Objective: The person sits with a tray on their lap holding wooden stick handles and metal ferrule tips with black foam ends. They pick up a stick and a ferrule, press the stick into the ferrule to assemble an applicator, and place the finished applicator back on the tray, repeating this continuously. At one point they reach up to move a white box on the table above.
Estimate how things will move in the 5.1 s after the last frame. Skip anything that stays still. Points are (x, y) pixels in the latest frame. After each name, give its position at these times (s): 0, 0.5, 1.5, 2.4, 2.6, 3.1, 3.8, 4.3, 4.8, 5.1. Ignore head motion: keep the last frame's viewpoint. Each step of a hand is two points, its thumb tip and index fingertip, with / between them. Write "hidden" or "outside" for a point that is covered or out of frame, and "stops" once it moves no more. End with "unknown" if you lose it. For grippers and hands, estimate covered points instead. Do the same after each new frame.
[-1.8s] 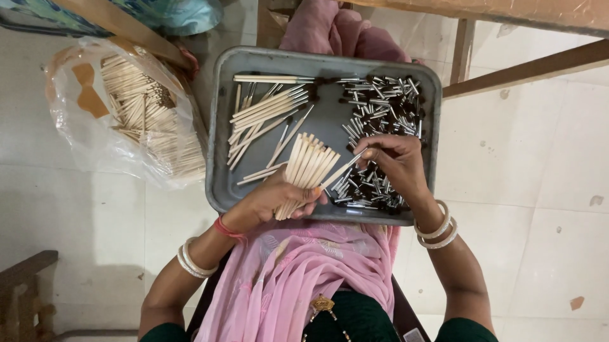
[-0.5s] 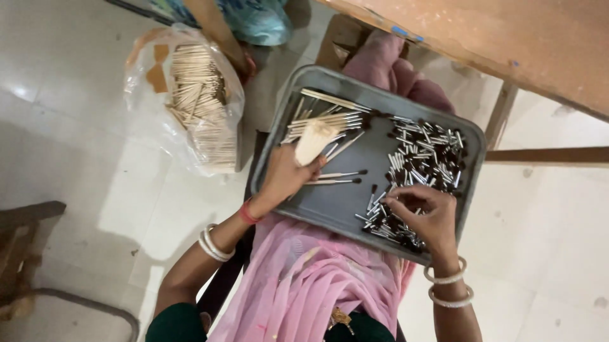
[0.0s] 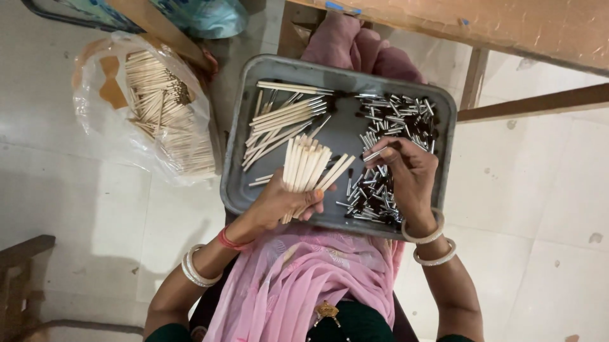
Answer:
bundle of wooden sticks: (304, 169) (307, 173) (282, 154) (314, 182) (314, 183) (320, 179) (298, 169) (309, 176) (313, 178) (314, 177)
black-tipped metal ferrule: hidden hidden hidden (374, 178) (373, 181) (350, 161) hidden hidden hidden hidden
black-tipped metal ferrule: hidden hidden hidden hidden hidden hidden (375, 170) (356, 181) stops
left hand: (322, 192)/(327, 177) (322, 195)/(329, 172) (301, 173)/(302, 169) (328, 204)/(329, 199) (326, 204)/(327, 198) (304, 190)/(313, 170) (311, 190)/(314, 185) (323, 199)/(318, 198) stops
right hand: (384, 146)/(373, 148) (376, 152)/(368, 152) (363, 194)/(359, 188) (381, 173)/(377, 170) (380, 176)/(375, 172) (360, 167)/(362, 149) (372, 171)/(372, 161) (368, 179)/(358, 171) (367, 180)/(361, 170) (366, 182)/(364, 169)

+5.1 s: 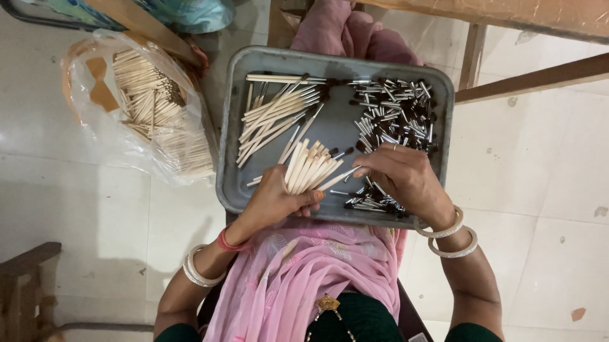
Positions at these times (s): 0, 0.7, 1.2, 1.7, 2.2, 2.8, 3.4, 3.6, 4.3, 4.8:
bundle of wooden sticks: (308, 170) (264, 150) (300, 168) (300, 173) (297, 179) (294, 155) (317, 170) (324, 178) (323, 197) (297, 178)
black-tipped metal ferrule: hidden hidden (359, 167) (360, 160) (334, 155) hidden hidden hidden hidden hidden
black-tipped metal ferrule: hidden hidden hidden hidden hidden hidden (413, 168) (400, 169) (368, 163) hidden
left hand: (322, 192)/(317, 193) (284, 160)/(291, 148) (312, 183)/(315, 185) (316, 192)/(320, 184) (283, 193)/(290, 165) (315, 164)/(318, 160) (335, 189)/(336, 190) (342, 199)/(341, 198) (311, 206)/(325, 185) (315, 198)/(320, 189)
right hand: (361, 172)/(358, 159) (360, 170)/(345, 156) (359, 170)/(359, 161) (366, 156)/(361, 150) (341, 156)/(340, 144) (415, 174)/(425, 171) (412, 170)/(410, 167) (403, 169)/(400, 162) (363, 165)/(360, 159) (369, 154)/(368, 149)

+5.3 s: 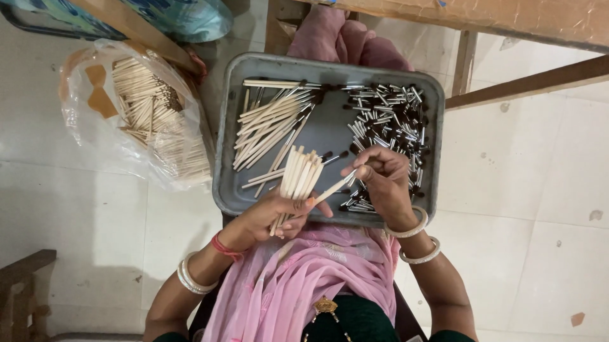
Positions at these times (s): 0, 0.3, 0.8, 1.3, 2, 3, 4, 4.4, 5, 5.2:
bundle of wooden sticks: (299, 180) (313, 193) (291, 172) (300, 176) (252, 147) (309, 173) (297, 182) (290, 173) (307, 189) (274, 163)
black-tipped metal ferrule: (354, 174) (340, 164) hidden hidden hidden hidden hidden hidden hidden hidden
black-tipped metal ferrule: hidden hidden hidden hidden hidden (380, 173) (325, 156) hidden hidden hidden
black-tipped metal ferrule: hidden hidden hidden hidden hidden hidden hidden (354, 158) (337, 159) hidden
left hand: (312, 201)/(322, 211) (300, 202)/(309, 180) (303, 183)/(315, 182) (315, 192)/(320, 195) (277, 160)/(283, 152) (320, 186)/(324, 189) (284, 194)/(285, 174) (306, 190)/(310, 197) (290, 195)/(295, 173) (278, 172)/(280, 159)
right hand: (359, 167)/(360, 165) (342, 158)/(340, 154) (356, 150)/(357, 141) (352, 153)/(354, 147) (388, 163)/(387, 154) (385, 167)/(382, 165) (350, 152)/(350, 142) (362, 149)/(361, 146) (340, 153)/(339, 144) (353, 146)/(353, 135)

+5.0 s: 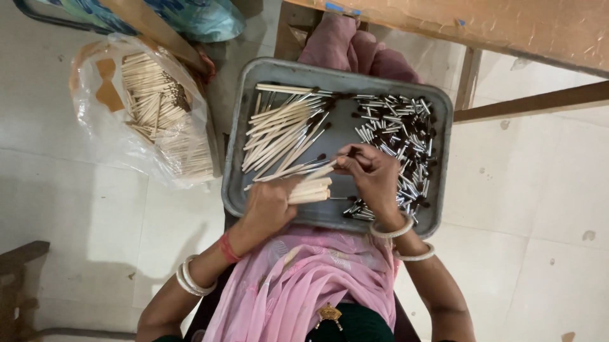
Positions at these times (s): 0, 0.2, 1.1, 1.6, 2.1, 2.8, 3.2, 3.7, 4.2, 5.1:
bundle of wooden sticks: (309, 191) (277, 163) (300, 181) (299, 191) (278, 153) (319, 181) (324, 186) (287, 158) (304, 171) (321, 192)
black-tipped metal ferrule: hidden hidden (354, 167) (334, 162) hidden hidden hidden hidden hidden hidden
black-tipped metal ferrule: hidden hidden hidden hidden hidden (387, 159) (365, 173) hidden hidden hidden
left hand: (291, 196)/(298, 174) (281, 173)/(283, 160) (312, 199)/(310, 213) (298, 196)/(304, 180) (266, 171)/(271, 144) (324, 199)/(327, 207) (329, 203)/(331, 214) (268, 176)/(273, 155) (312, 186)/(319, 186) (328, 210)/(330, 224)
right hand: (344, 156)/(343, 147) (357, 149)/(357, 138) (358, 157)/(358, 151) (343, 155)/(341, 149) (397, 172)/(401, 171) (386, 161)/(384, 154) (375, 165)/(376, 159) (372, 126)/(370, 114) (403, 151)/(399, 148) (377, 183)/(372, 178)

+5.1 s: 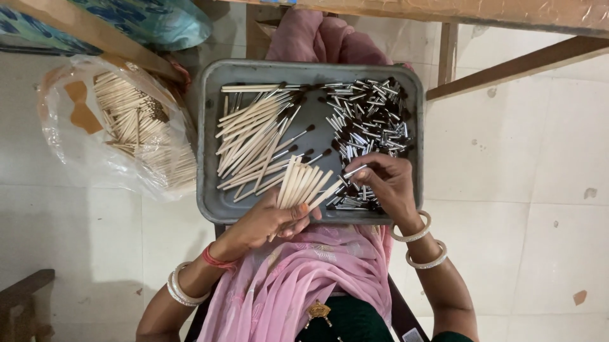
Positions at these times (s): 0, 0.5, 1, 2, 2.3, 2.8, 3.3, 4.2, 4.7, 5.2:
bundle of wooden sticks: (300, 186) (299, 185) (269, 165) (287, 169) (287, 169) (267, 144) (314, 167) (297, 174) (300, 186) (283, 179)
black-tipped metal ferrule: hidden hidden hidden hidden hidden hidden hidden (358, 157) (344, 161) hidden
left hand: (307, 203)/(313, 217) (309, 200)/(313, 212) (256, 184)/(254, 163) (304, 188)/(315, 200) (303, 191)/(309, 199) (263, 169)/(262, 158) (324, 175)/(332, 174) (307, 187)/(312, 203) (302, 192)/(305, 191) (268, 185)/(276, 169)
right hand: (357, 171)/(352, 167) (353, 171)/(347, 173) (361, 140)/(360, 126) (357, 146)/(350, 144) (347, 150)/(341, 147) (350, 115)/(346, 106) (375, 130)/(370, 121) (365, 154)/(362, 149) (350, 153)/(348, 148) (342, 185)/(353, 181)

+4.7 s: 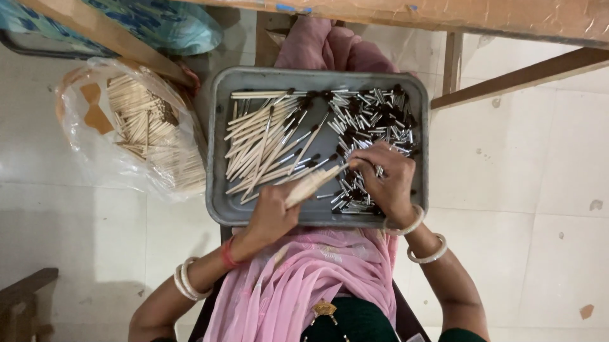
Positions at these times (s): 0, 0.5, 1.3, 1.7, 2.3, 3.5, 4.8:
bundle of wooden sticks: (303, 189) (286, 182) (296, 180) (294, 180) (293, 178) (256, 154) (303, 179)
left hand: (305, 195)/(307, 194) (271, 187)/(280, 172) (311, 199)/(318, 211) (309, 199)/(315, 211) (307, 199)/(313, 212) (255, 170)/(253, 155) (303, 195)/(307, 202)
right hand: (353, 157)/(352, 153) (345, 190)/(355, 186) (362, 161)/(361, 158) (363, 159)/(363, 160) (360, 159)/(360, 158) (325, 145)/(314, 137) (352, 152)/(348, 148)

